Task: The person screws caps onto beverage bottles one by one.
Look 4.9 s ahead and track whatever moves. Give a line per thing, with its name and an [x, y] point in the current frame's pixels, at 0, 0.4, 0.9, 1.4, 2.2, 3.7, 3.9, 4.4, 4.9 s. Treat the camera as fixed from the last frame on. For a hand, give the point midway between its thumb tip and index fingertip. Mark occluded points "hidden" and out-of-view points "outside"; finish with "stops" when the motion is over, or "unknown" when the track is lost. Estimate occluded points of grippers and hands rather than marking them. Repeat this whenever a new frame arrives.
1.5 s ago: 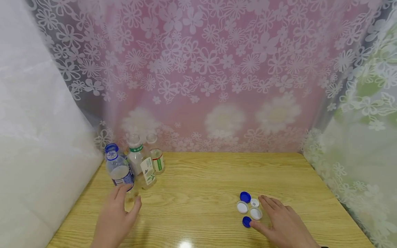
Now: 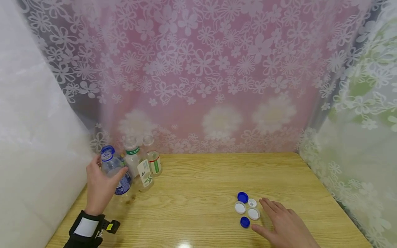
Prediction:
clear plastic bottle with blue label: [120, 179] [121, 179] [120, 181] [118, 182] [148, 192] [185, 218] stops
left hand: [116, 161] [119, 163] [120, 167] [120, 169] [153, 175] [196, 203] [194, 203] [191, 203] [191, 204]
right hand: [258, 213] [260, 214] [260, 214] [258, 213] [257, 214] [249, 218] [247, 217] [244, 222] [243, 225]

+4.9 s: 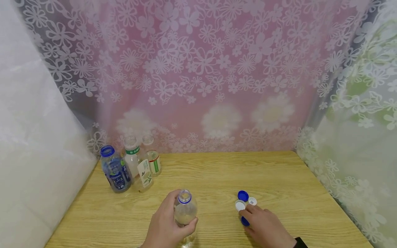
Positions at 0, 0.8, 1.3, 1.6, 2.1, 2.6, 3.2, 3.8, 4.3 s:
clear plastic bottle with blue label: [185, 218] [185, 218] [186, 218] [186, 218] [194, 220] [198, 222] stops
small blue bottle cap: [245, 221] [246, 222] [246, 220] [246, 217] [245, 211] [242, 204] [228, 195] [215, 189] [209, 185]
left hand: [194, 203] [193, 204] [194, 204] [194, 203] [202, 206] [207, 208] stops
right hand: [244, 224] [248, 225] [248, 223] [246, 220] [244, 213] [241, 208] [228, 199] [216, 192] [207, 188]

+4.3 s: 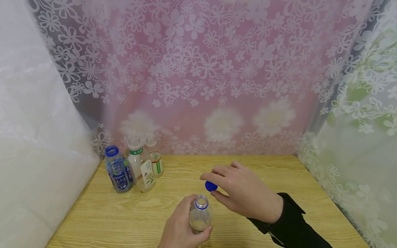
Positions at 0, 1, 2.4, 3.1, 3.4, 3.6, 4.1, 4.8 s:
small blue bottle cap: [211, 185] [201, 191] [198, 203] [200, 204] stops
right hand: [209, 188] [202, 193] [196, 203] [198, 205] stops

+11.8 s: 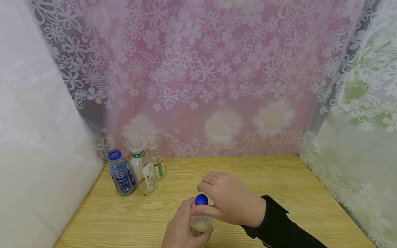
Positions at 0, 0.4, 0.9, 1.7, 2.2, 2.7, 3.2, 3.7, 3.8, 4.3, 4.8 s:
clear plastic bottle with blue label: [201, 224] [201, 224] [201, 224] [201, 225] [201, 225] [201, 225] [201, 224] [202, 224] [202, 224] [207, 218] [227, 187]
small blue bottle cap: [202, 200] [202, 204] [202, 201] [201, 205] [202, 204] [201, 203] [200, 202] [202, 203] [203, 203] [210, 194] [234, 160]
right hand: [199, 203] [200, 207] [201, 205] [199, 207] [200, 209] [200, 208] [201, 207] [198, 206] [199, 206] [207, 198] [230, 163]

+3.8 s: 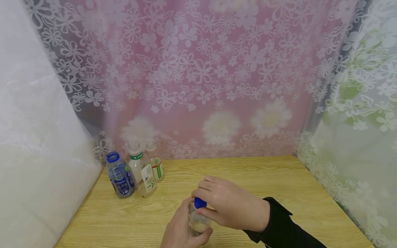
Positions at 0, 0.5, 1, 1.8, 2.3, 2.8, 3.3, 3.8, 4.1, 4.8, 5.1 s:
clear plastic bottle with blue label: [200, 224] [205, 217] [224, 187] [251, 154] [267, 152] [271, 152] stops
small blue bottle cap: [200, 203] [207, 193] [231, 160] [260, 131] [274, 130] [278, 130] stops
left hand: [207, 210] [207, 207] [205, 214] [202, 219] stops
right hand: [196, 206] [204, 198] [227, 163] [258, 133] [272, 132] [276, 132] [275, 134] [275, 133] [277, 132] [264, 146] [256, 156]

